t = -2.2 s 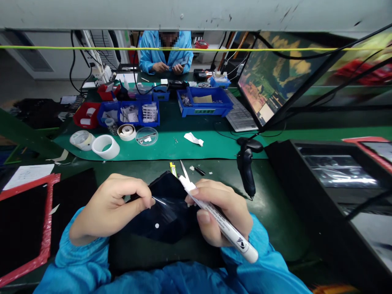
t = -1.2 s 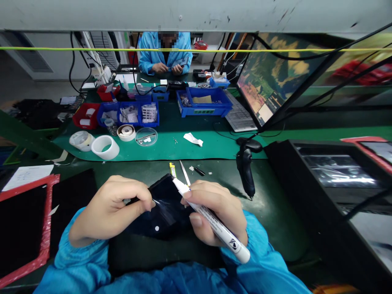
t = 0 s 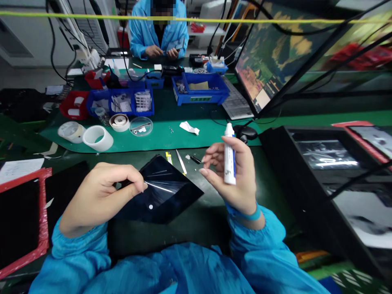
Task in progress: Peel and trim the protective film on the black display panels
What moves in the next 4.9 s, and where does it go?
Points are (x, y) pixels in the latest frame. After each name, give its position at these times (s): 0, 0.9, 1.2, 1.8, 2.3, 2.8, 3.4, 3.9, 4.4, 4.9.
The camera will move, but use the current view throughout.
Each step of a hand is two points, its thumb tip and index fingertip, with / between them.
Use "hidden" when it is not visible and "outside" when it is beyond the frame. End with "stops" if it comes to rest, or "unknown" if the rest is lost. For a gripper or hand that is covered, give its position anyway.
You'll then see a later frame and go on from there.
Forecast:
black display panel with protective film: (158, 191) (161, 188) (162, 187) (162, 188) (161, 187) (160, 187) (160, 188) (160, 189) (162, 201) (158, 225)
white marker pen: hidden (214, 169) (210, 162) (213, 170) (209, 167) (223, 161) (219, 166) hidden hidden hidden
black marker cap: (195, 159) (195, 159) (195, 159) (195, 159) (196, 157) (210, 156) (208, 164) (208, 166) (203, 164) (193, 157)
left hand: (140, 181)/(143, 193) (143, 182)/(149, 189) (143, 182)/(149, 191) (142, 182)/(148, 190) (142, 182)/(148, 191) (141, 182)/(147, 191) (141, 181)/(148, 190) (140, 182)/(147, 193) (141, 194)/(147, 211) (135, 214)/(143, 233)
right hand: (200, 170)/(219, 139) (211, 171)/(209, 168) (200, 164)/(203, 160) (208, 169)/(207, 164) (205, 168)/(200, 157) (220, 163)/(214, 157) (220, 167)/(215, 167) (216, 164)/(214, 166) (212, 163)/(211, 163) (200, 160)/(199, 151)

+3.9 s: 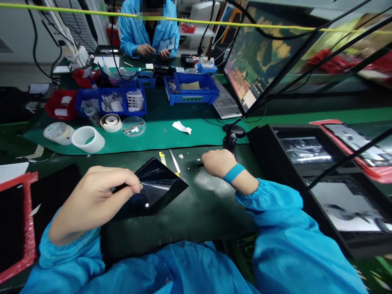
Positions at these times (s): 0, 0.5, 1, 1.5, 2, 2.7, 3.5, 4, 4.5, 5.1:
black display panel with protective film: (153, 189) (155, 200) (151, 225) (142, 190) (143, 184) (142, 181) (145, 185) (139, 182) (135, 193) (140, 191)
black marker cap: (200, 164) (195, 162) (186, 156) (186, 152) stops
white wiping cloth: (182, 127) (182, 127) (182, 127) (179, 128) (149, 147) (144, 151) (143, 148) (144, 148) (144, 150) (141, 148)
left hand: (133, 183)/(139, 193) (133, 195)/(140, 211) (128, 215)/(136, 234) (125, 183)/(130, 196) (126, 176)/(131, 189) (124, 174)/(131, 186) (131, 172)/(135, 185) (121, 176)/(128, 189) (124, 179)/(124, 191) (125, 177)/(129, 190)
right hand: (208, 162)/(206, 164) (204, 161)/(203, 161) (193, 158)/(192, 150) (186, 131)/(186, 131) (160, 147)/(160, 151) (159, 165)/(149, 162) (150, 170)/(137, 168) (158, 164)/(145, 158) (159, 176)/(148, 165) (150, 180)/(145, 159)

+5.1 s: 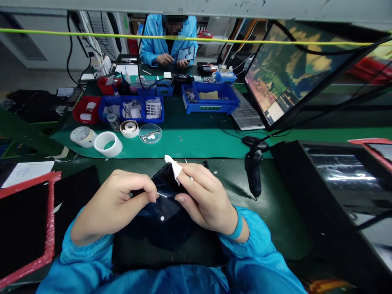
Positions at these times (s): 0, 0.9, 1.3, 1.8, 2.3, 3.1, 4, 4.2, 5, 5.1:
black display panel with protective film: (165, 209) (166, 213) (159, 215) (163, 230) (165, 230) (166, 233) (171, 236) (171, 235) (167, 230) (167, 230)
white wiping cloth: (174, 167) (173, 165) (189, 172) (185, 168) stops
left hand: (149, 190)/(154, 205) (151, 189)/(158, 204) (141, 193)/(139, 209) (147, 202)/(142, 212) (149, 205)/(142, 213) (147, 207)/(145, 218) (158, 211)/(160, 227) (157, 208)/(159, 223) (146, 201)/(145, 209) (147, 201)/(146, 208)
right hand: (176, 198)/(171, 175) (177, 186)/(171, 173) (196, 174)/(190, 175) (188, 187)/(177, 175) (189, 206)/(170, 193) (186, 206)/(182, 212) (183, 193)/(201, 204) (183, 191)/(199, 202) (191, 203)/(172, 188) (190, 202)/(172, 188)

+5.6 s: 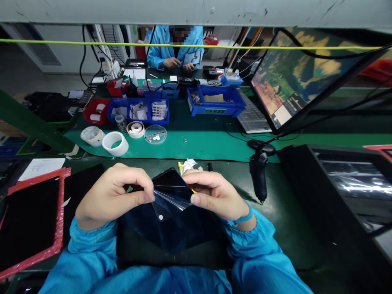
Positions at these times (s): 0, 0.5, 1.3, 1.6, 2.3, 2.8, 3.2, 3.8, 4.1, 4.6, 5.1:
black display panel with protective film: (170, 214) (170, 213) (169, 199) (169, 194) (172, 188) (170, 190) (170, 191) (170, 193) stops
left hand: (156, 198)/(152, 202) (154, 194)/(151, 203) (154, 183)/(154, 191) (155, 179)/(158, 186) (166, 181)/(171, 158) (168, 176)/(177, 164) (166, 173)/(174, 165) (166, 173)/(166, 178) (166, 171)/(162, 179) (166, 171)/(161, 182) (170, 175)/(162, 188)
right hand: (190, 200)/(175, 185) (189, 203)/(174, 184) (191, 195)/(186, 178) (184, 186)/(185, 181) (186, 172)/(190, 180) (185, 172)/(188, 179) (184, 170)/(187, 177) (182, 173)/(186, 182) (181, 173)/(186, 182) (180, 174)/(178, 162) (181, 174)/(175, 174)

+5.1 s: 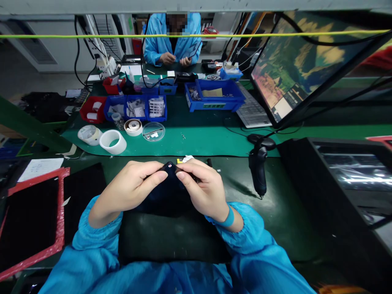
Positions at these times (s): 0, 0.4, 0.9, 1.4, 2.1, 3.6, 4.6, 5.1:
black display panel with protective film: (168, 193) (167, 194) (168, 195) (171, 200) (172, 201) (175, 203) stops
left hand: (166, 172)/(158, 186) (167, 176)/(153, 186) (169, 176)/(154, 187) (170, 181)/(158, 192) (170, 181)/(159, 194) (171, 183)/(158, 199) stops
right hand: (177, 171)/(171, 171) (176, 172)/(170, 176) (178, 173)/(176, 170) (178, 178)/(172, 178) (178, 178)/(175, 180) (181, 180)/(176, 180) (182, 182)/(175, 182) (183, 180)/(177, 185)

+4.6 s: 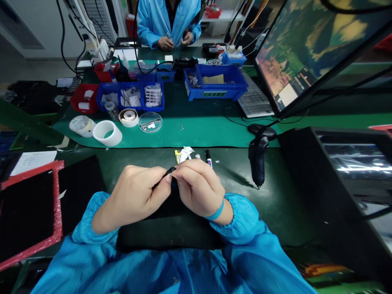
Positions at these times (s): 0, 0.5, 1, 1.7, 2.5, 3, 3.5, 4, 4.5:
right hand: (178, 174)/(171, 175) (179, 172)/(173, 177) (177, 174)/(172, 176) (178, 172)/(171, 175) (187, 166)/(186, 170) (174, 171)/(171, 168) (182, 172)/(179, 176) (178, 173)/(180, 174) (178, 173)/(179, 170)

